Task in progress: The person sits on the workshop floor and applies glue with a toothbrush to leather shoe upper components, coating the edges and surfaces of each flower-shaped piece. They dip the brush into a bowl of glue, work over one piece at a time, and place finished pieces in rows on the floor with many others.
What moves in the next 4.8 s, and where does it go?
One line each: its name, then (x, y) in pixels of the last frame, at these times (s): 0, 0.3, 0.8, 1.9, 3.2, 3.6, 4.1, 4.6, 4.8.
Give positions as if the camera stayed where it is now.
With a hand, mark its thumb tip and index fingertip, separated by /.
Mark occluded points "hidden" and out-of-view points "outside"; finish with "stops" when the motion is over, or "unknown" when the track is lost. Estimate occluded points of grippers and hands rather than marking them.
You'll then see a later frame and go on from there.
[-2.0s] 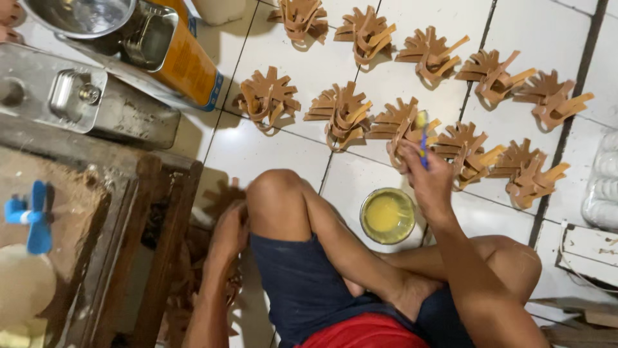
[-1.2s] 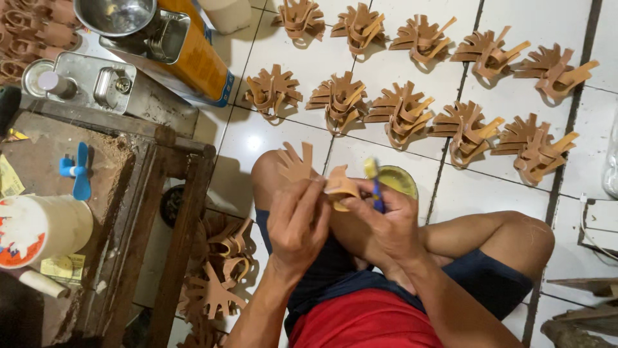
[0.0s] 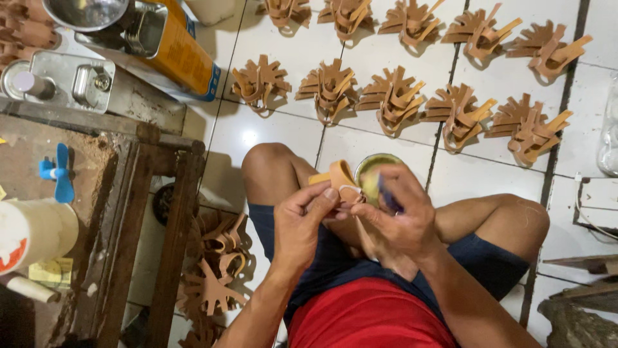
blue toothbrush: (384, 191) (345, 191) (336, 166) (346, 160) (350, 164) (340, 173) (388, 160) (367, 174) (437, 155)
tan flower-shaped leather shoe upper: (342, 189) (322, 186) (308, 185) (318, 188) (324, 185) (331, 195) (336, 209) (349, 193) (334, 185)
left hand: (331, 196)/(339, 185) (313, 189)/(322, 182) (282, 194)/(280, 186) (300, 188)/(307, 189) (308, 184)/(318, 178) (312, 194)/(320, 184) (325, 208)/(325, 185) (336, 198)/(330, 177) (323, 190)/(323, 168)
right hand: (355, 212)/(367, 182) (332, 201)/(333, 181) (321, 197)/(321, 177) (337, 186)/(335, 177) (331, 194)/(341, 156) (330, 197)/(338, 163) (362, 177)/(361, 158) (346, 205)/(348, 191) (400, 167)/(409, 146)

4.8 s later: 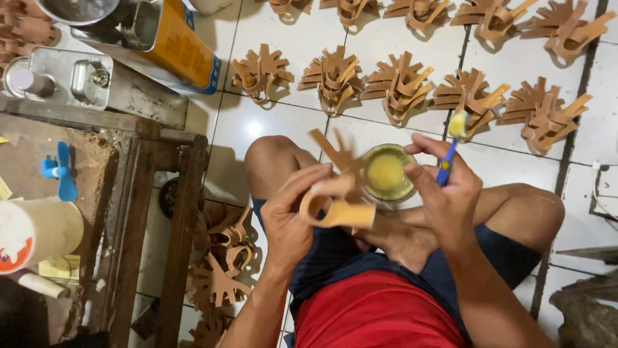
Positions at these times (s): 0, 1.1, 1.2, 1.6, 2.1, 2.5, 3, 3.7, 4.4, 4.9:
blue toothbrush: (449, 155) (394, 159) (393, 172) (450, 173) (445, 181) (450, 170) (515, 154) (458, 175) (449, 165) (459, 184)
tan flower-shaped leather shoe upper: (340, 189) (318, 199) (311, 200) (324, 198) (385, 223) (379, 226) (408, 188) (395, 209) (399, 226) (404, 213)
left hand: (329, 194)/(328, 170) (306, 196)/(303, 184) (297, 191)/(295, 179) (310, 178)/(316, 166) (396, 185)/(400, 171) (397, 184)/(403, 170) (380, 213)/(387, 194) (393, 205)/(407, 182) (395, 227)/(418, 198) (401, 222)/(417, 190)
right hand: (410, 168)/(419, 145) (402, 169)/(399, 163) (401, 177)/(399, 170) (467, 190)/(463, 176) (460, 199)/(459, 178) (468, 192)/(463, 174) (517, 181)/(515, 164) (473, 190)/(470, 170) (473, 189)/(464, 174) (478, 198)/(472, 183)

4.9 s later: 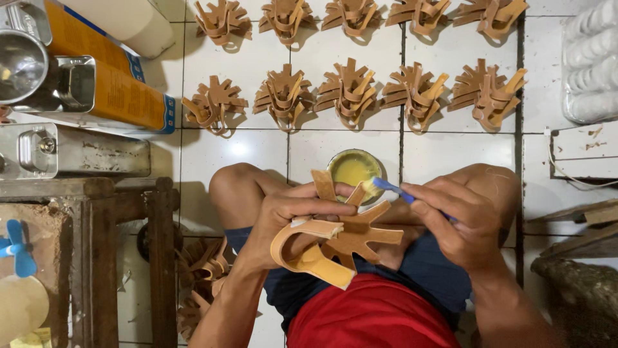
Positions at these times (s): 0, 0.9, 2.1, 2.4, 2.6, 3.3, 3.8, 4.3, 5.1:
blue toothbrush: (396, 190) (398, 179) (411, 162) (371, 182) (360, 182) (379, 188) (382, 191) (390, 188) (394, 192)
tan flower-shaped leather shoe upper: (340, 234) (349, 228) (343, 207) (327, 222) (317, 225) (311, 220) (314, 221) (315, 220) (304, 209)
left hand: (339, 243)/(348, 209) (356, 241)/(361, 216) (296, 212)/(309, 193) (337, 224)/(340, 218) (323, 229)/(330, 207) (325, 227)/(336, 192) (328, 227)/(339, 193) (326, 226)/(340, 191) (315, 206)/(318, 170)
right hand: (415, 201)/(407, 188) (390, 204)/(387, 194) (389, 183)/(388, 179) (375, 205)/(369, 186) (384, 186)/(376, 171) (392, 195)/(381, 181) (406, 197)/(395, 183) (406, 197)/(396, 182) (417, 207)/(406, 196)

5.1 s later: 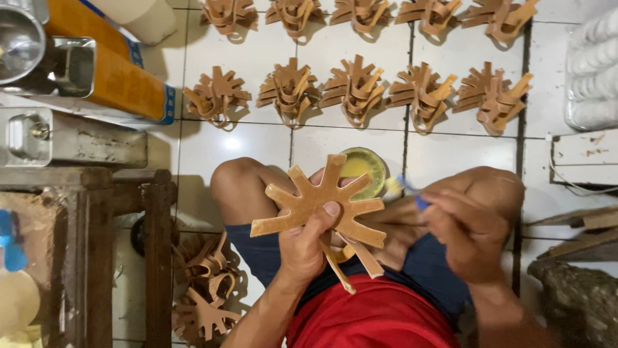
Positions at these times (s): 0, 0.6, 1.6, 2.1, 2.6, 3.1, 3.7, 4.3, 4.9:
blue toothbrush: (411, 193) (392, 188) (444, 158) (394, 164) (426, 159) (393, 182) (434, 149) (374, 190) (409, 159)
tan flower-shaped leather shoe upper: (319, 208) (321, 205) (300, 190) (318, 184) (314, 179) (311, 176) (313, 187) (290, 181) (285, 178)
left hand: (332, 206)/(333, 168) (331, 204)/(332, 167) (307, 187)/(314, 179) (333, 184)/(344, 178) (327, 178)/(336, 165) (324, 171)/(339, 158) (323, 188)/(335, 180) (322, 184)/(313, 183) (312, 182)/(309, 181)
right hand: (436, 210)/(424, 198) (415, 200)/(407, 188) (452, 167)/(452, 158) (410, 181)/(404, 163) (440, 178)/(430, 164) (418, 196)/(407, 178) (442, 172)/(434, 161) (393, 203)/(386, 190) (425, 176)/(420, 162)

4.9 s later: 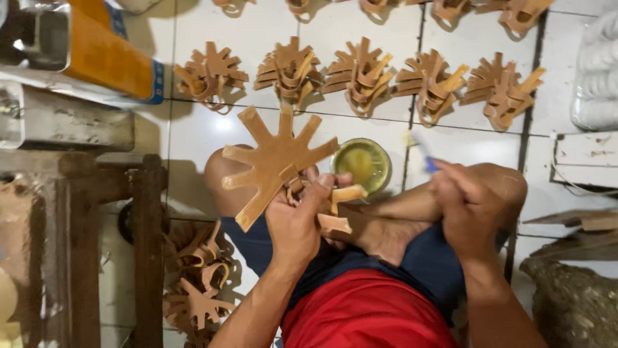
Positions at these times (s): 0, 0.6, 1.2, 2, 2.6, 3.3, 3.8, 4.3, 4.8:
blue toothbrush: (425, 156) (335, 185) (195, 27) (276, 92) (364, 146) (295, 192) (324, 184) (328, 210) (344, 184)
tan flower-shaped leather shoe upper: (288, 169) (324, 146) (225, 28) (210, 68) stops
tan flower-shaped leather shoe upper: (203, 298) (203, 298) (203, 298) (203, 298) (202, 257) (265, 199) (295, 208) (316, 227) (305, 210)
left hand: (323, 179)/(319, 177) (271, 157)/(282, 134) (207, 87)/(187, 61) (208, 176)/(199, 164) (196, 265)/(196, 255) (254, 229)/(235, 214) (270, 210)/(274, 201) (284, 220)/(296, 207) (301, 218)/(296, 193)
right hand: (441, 175)/(436, 160) (331, 189)/(326, 177) (186, 38)/(196, 39) (268, 107)/(267, 103) (352, 158)/(348, 158) (284, 213)/(279, 191) (303, 216)/(300, 180) (320, 239)/(321, 222) (321, 212)/(321, 190)

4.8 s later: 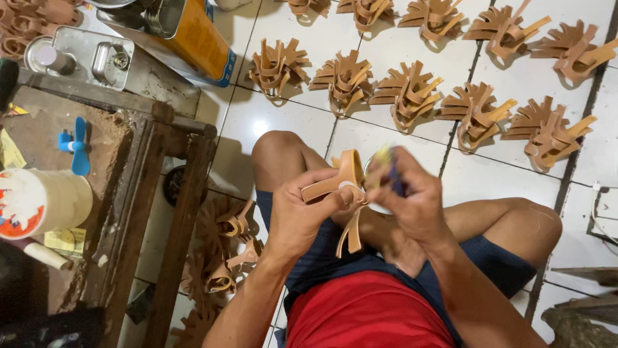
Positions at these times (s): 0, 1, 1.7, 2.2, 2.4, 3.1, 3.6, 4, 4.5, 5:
blue toothbrush: (392, 172) (374, 159) (407, 178) (516, 178) (448, 183) (455, 167) (454, 192) (438, 185) (487, 163) (445, 191)
tan flower-shaped leather shoe upper: (348, 193) (351, 201) (360, 182) (396, 200) (401, 212) (415, 219) (427, 210) (423, 210) (420, 197) (421, 199)
left hand: (345, 195)/(344, 175) (310, 193)/(294, 176) (338, 187)/(336, 172) (378, 177)/(384, 163) (383, 186)/(390, 171) (393, 199)/(398, 180) (387, 210)/(409, 197) (372, 218)/(406, 200) (392, 229)/(410, 198) (397, 227)/(415, 194)
right hand: (366, 192)/(369, 175) (356, 182)/(364, 172) (421, 197)/(417, 184) (530, 205)/(525, 191) (460, 200)/(459, 179) (468, 183)/(466, 164) (469, 206)/(467, 190) (463, 201)/(455, 187) (500, 184)/(493, 173) (471, 200)/(466, 183)

